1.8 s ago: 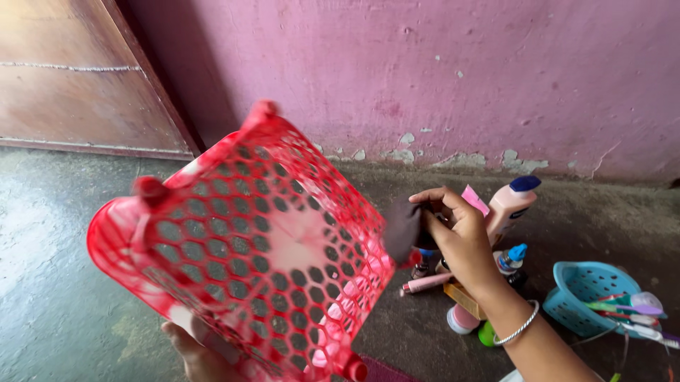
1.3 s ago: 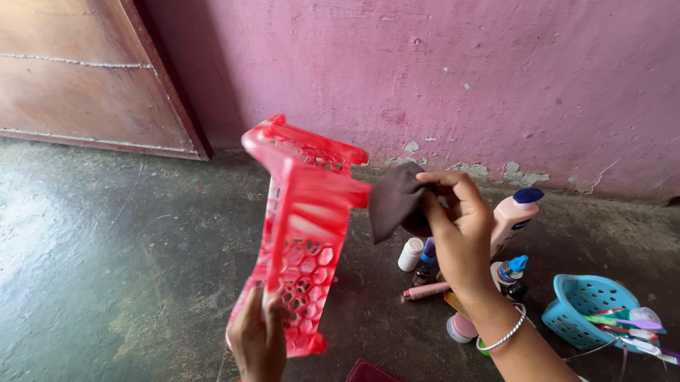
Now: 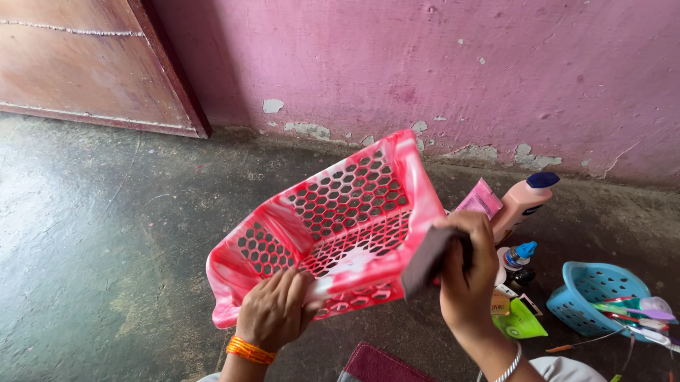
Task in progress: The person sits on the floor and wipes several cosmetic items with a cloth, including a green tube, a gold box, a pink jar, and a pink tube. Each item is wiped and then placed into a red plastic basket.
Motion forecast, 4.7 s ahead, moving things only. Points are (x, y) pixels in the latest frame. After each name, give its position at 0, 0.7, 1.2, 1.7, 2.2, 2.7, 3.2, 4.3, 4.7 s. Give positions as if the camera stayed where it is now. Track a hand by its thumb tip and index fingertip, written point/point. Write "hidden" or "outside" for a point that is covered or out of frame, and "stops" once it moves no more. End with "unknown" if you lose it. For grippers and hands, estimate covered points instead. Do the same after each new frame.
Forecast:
red plastic basket: (331, 233) (319, 254) (305, 246) stops
dark brown cloth: (430, 258) (408, 343) (395, 304) (341, 311) (355, 299) (359, 306) (369, 324) (256, 317) (342, 315)
left hand: (322, 299)/(304, 274) (319, 336)/(311, 311) (315, 331)/(301, 304) (330, 332)/(337, 310) (353, 331)/(347, 299) (306, 305)/(313, 297) (366, 329)/(358, 303) (276, 336)/(268, 296) (393, 346)/(371, 319)
right hand: (452, 235)/(441, 227) (423, 332)/(416, 320) (410, 311)/(413, 303) (359, 329)/(357, 316) (376, 304)/(366, 300) (411, 302)/(403, 299) (402, 325)/(401, 312) (404, 268)/(408, 223) (404, 271)/(409, 227)

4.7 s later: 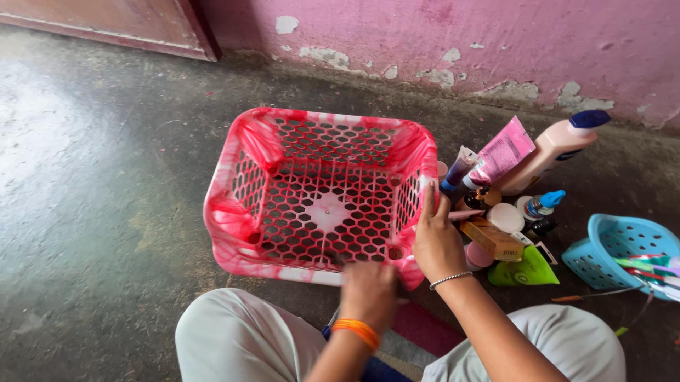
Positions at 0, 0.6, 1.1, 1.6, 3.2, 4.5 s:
red plastic basket: (323, 199) (328, 221) (329, 215) (327, 207) (324, 198) (328, 192)
dark brown cloth: (356, 267) (247, 276) (199, 225) (247, 121) (447, 295) (319, 229)
left hand: (407, 301)/(386, 274) (236, 291)/(262, 264) (215, 236)/(186, 214) (243, 140)/(235, 115) (443, 277)/(450, 276) (332, 228)/(333, 214)
right hand: (425, 228)/(437, 182) (428, 238)/(433, 199) (328, 297)/(334, 264) (326, 277)/(334, 253) (326, 288)/(329, 263) (416, 307)/(411, 275)

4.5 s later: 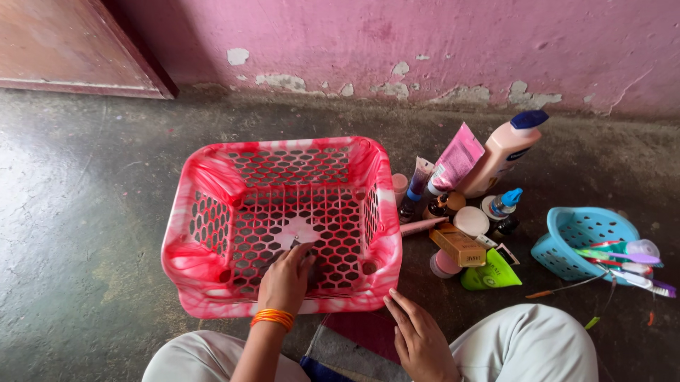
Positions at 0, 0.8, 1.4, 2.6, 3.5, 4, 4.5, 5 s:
red plastic basket: (289, 225) (298, 191) (294, 211) (274, 231) stops
dark brown cloth: (289, 260) (301, 205) (335, 242) (321, 303) (312, 305) (352, 345) (385, 374) (384, 379)
green tube: (491, 274) (491, 274) (491, 274) (436, 332) (369, 347) (393, 362) (424, 374) (427, 378)
left hand: (302, 257)/(302, 243) (331, 220)/(312, 198) (325, 246)/(326, 238) (289, 307)/(314, 291) (305, 318)/(307, 304) (375, 378)/(372, 345) outside/(396, 367) outside/(401, 371)
right hand: (395, 330)/(387, 298) (386, 295)/(375, 267) (392, 310)/(379, 280) (447, 343)/(449, 335) (372, 370)/(378, 344) outside/(397, 360) outside/(417, 369) outside/(423, 375)

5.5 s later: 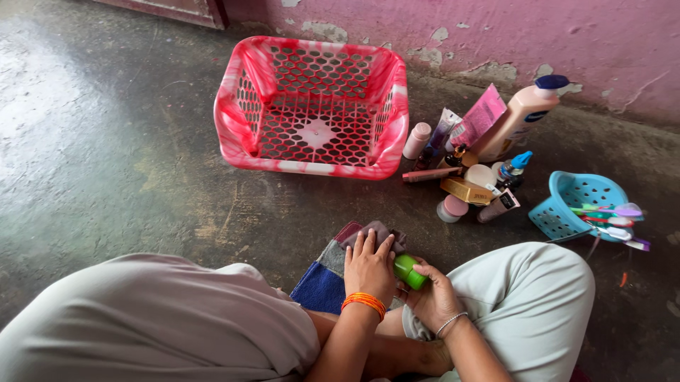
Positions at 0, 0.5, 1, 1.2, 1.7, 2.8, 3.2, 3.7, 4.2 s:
dark brown cloth: (377, 236) (371, 223) (399, 224) (377, 209) (375, 208) (361, 211) (386, 219) (390, 215) (382, 222)
green tube: (409, 271) (402, 255) (377, 215) (402, 259) (398, 258) (389, 258) (388, 227) (373, 228) (360, 229)
left hand: (392, 252)/(391, 234) (389, 234)/(387, 220) (419, 252)/(418, 240) (387, 238)/(389, 220) (375, 238)/(384, 220) (380, 239)/(372, 214) (388, 250)/(393, 226) (392, 252)/(396, 236) (390, 254)/(392, 243)
right hand: (418, 265)/(406, 257) (405, 255)/(395, 240) (417, 254)/(402, 244) (418, 238)/(396, 239) (406, 238)/(391, 239) (401, 246)/(388, 245) (403, 248)/(393, 241) (396, 271)/(396, 256) (390, 271)/(386, 253)

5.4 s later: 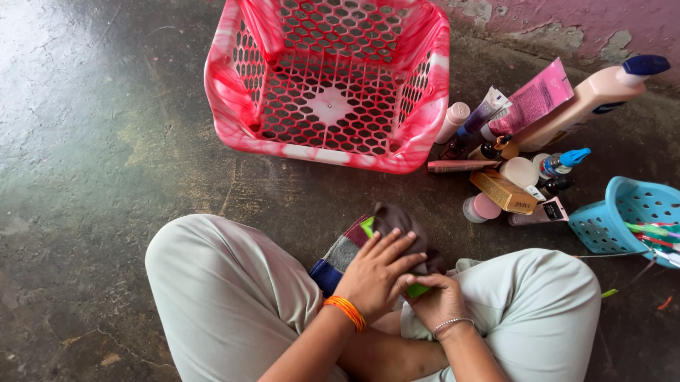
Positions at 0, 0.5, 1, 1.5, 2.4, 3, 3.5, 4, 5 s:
dark brown cloth: (402, 231) (380, 227) (367, 226) (331, 229) (370, 239) (369, 228) (329, 232) (356, 249) (383, 252)
green tube: (395, 260) (394, 270) (396, 265) (378, 260) (393, 246) (391, 252) (402, 250) (413, 245) (407, 257)
left hand: (414, 279)/(421, 253) (362, 229)/(369, 218) (370, 236)/(355, 224) (320, 224)/(328, 223) (394, 252)/(388, 243) (383, 236)/(377, 240) (340, 229)/(312, 227) (353, 232)/(344, 232) (376, 245)/(373, 251)
right hand: (426, 279)/(412, 258) (427, 288)/(396, 255) (417, 293)/(396, 247) (393, 293)/(375, 262) (379, 277)/(407, 238) (412, 252)/(394, 252) (426, 251)/(411, 249) (438, 248)/(419, 247) (421, 260)/(405, 258)

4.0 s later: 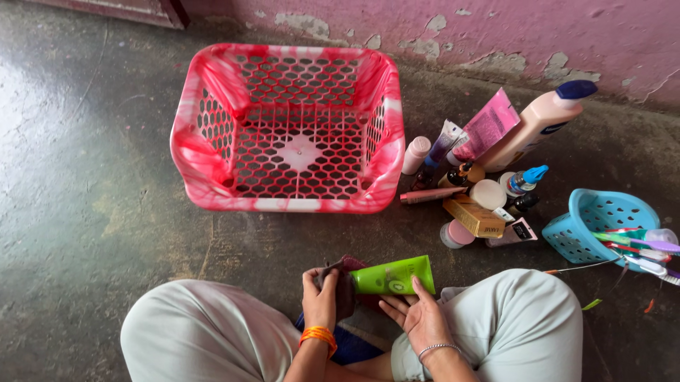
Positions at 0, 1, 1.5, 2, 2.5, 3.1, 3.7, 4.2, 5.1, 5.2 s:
dark brown cloth: (338, 289) (365, 289) (325, 282) (308, 285) (345, 296) (337, 275) (305, 265) (322, 280) (297, 267) (303, 260)
green tube: (393, 278) (389, 291) (349, 318) (311, 331) (359, 263) (345, 265) (323, 307) (345, 266) (322, 273) (330, 271)
left hand: (333, 272)/(325, 272) (356, 283)/(355, 289) (308, 267)/(329, 273) (291, 276)/(312, 284) (333, 284)/(342, 268) (329, 275)/(338, 258) (280, 270)/(325, 264) (302, 269)/(328, 259) (304, 266)/(333, 267) (305, 263)/(337, 268)
right hand: (416, 278)/(400, 279) (401, 294)/(387, 292) (359, 334)/(353, 312) (323, 357)/(306, 327) (347, 284)/(361, 273) (350, 275)/(355, 263) (326, 342)/(324, 298) (353, 301)/(364, 255) (331, 295)/(329, 263) (338, 270)/(344, 239)

